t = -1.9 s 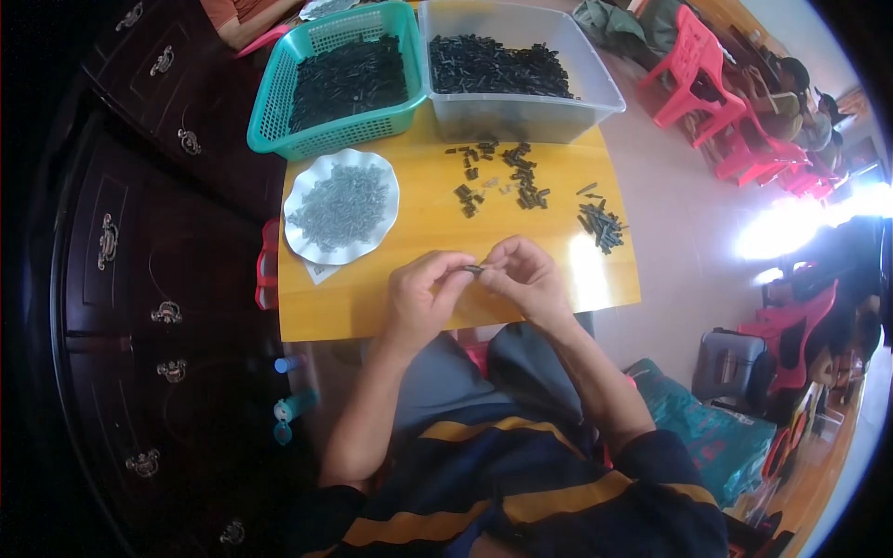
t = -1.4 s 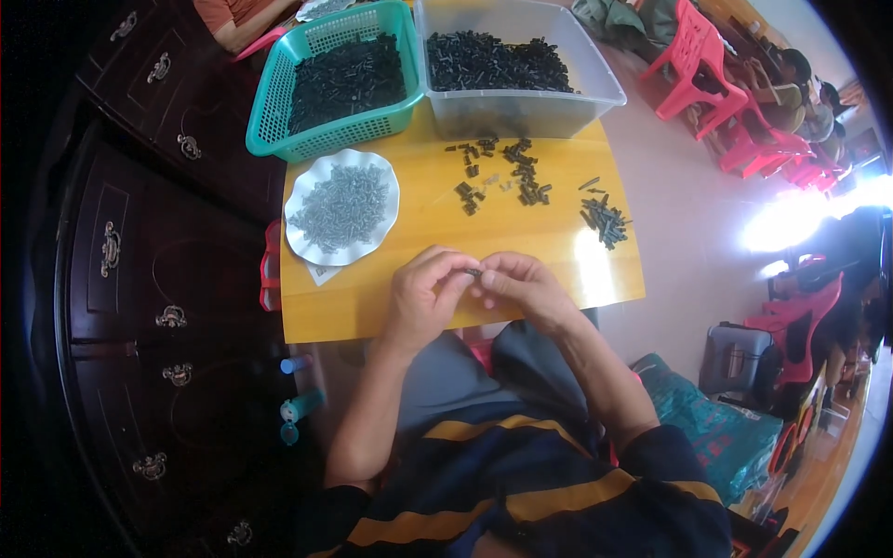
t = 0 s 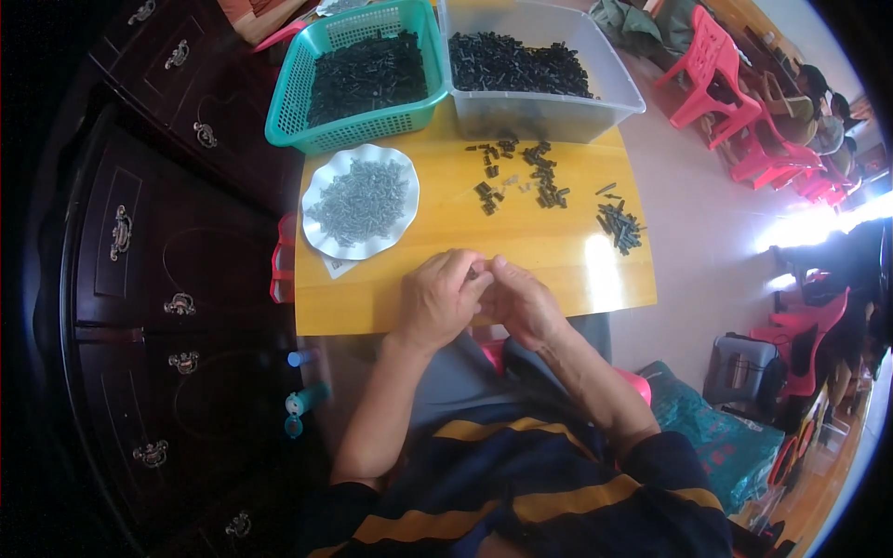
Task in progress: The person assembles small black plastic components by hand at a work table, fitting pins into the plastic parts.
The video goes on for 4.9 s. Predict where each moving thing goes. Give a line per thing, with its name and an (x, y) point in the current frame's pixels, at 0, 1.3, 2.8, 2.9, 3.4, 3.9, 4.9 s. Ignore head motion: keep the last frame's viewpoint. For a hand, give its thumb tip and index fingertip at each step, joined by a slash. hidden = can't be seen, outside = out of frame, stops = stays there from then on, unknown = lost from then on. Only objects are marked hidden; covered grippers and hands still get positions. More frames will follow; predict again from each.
left hand: (487, 275)/(478, 261) (485, 290)/(479, 271) (482, 289)/(478, 273) (481, 289)/(477, 272) (480, 285)/(478, 266) (483, 271)/(486, 260) (475, 274)/(473, 279)
right hand: (499, 256)/(472, 272) (469, 82)/(480, 50) (521, 190)/(530, 193) (516, 187)/(528, 190) (528, 206)/(535, 205) (494, 267)/(489, 279) (504, 238)/(507, 238)

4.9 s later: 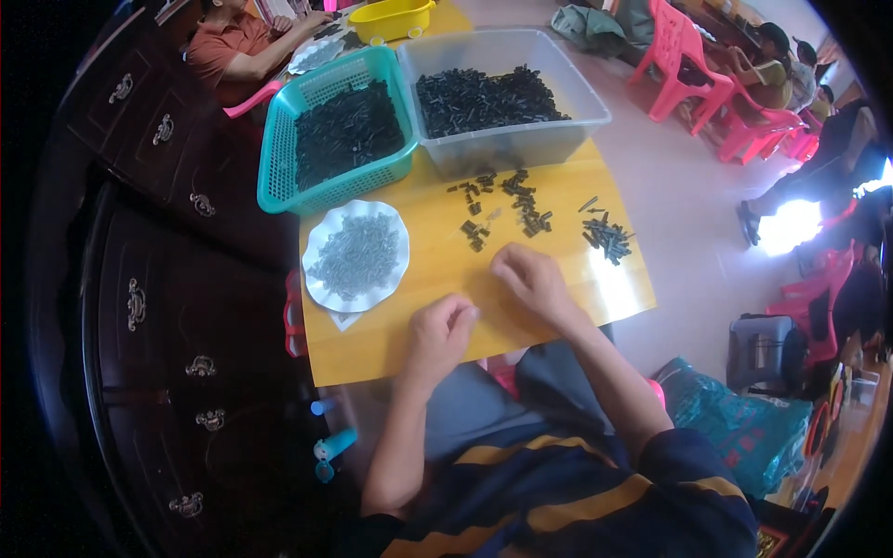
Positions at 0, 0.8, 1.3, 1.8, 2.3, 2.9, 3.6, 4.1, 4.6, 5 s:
small black plastic part: hidden hidden hidden (515, 282) (498, 304) (488, 300) (477, 305) (483, 308) (462, 311) (464, 303)
right hand: (495, 270)/(499, 270) (551, 228)/(549, 223) (526, 238)/(530, 234) (519, 287)/(516, 279) (506, 307)/(497, 299) (493, 304)/(487, 296) (485, 303)/(484, 302) (494, 304)/(485, 309) (527, 215)/(525, 210) (540, 188)/(536, 181)

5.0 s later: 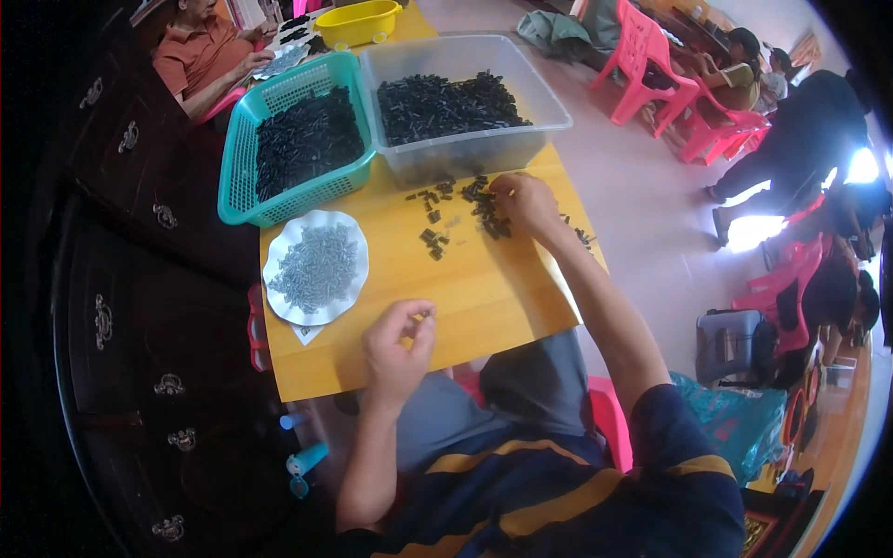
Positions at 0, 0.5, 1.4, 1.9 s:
small black plastic part: (424, 314) (427, 312) (447, 316) (449, 316)
small black plastic sleeve: hidden (509, 192) (459, 313) (458, 312)
right hand: (499, 195)/(495, 188) (507, 196)/(507, 191) (465, 315)/(462, 307) (464, 315)/(463, 308)

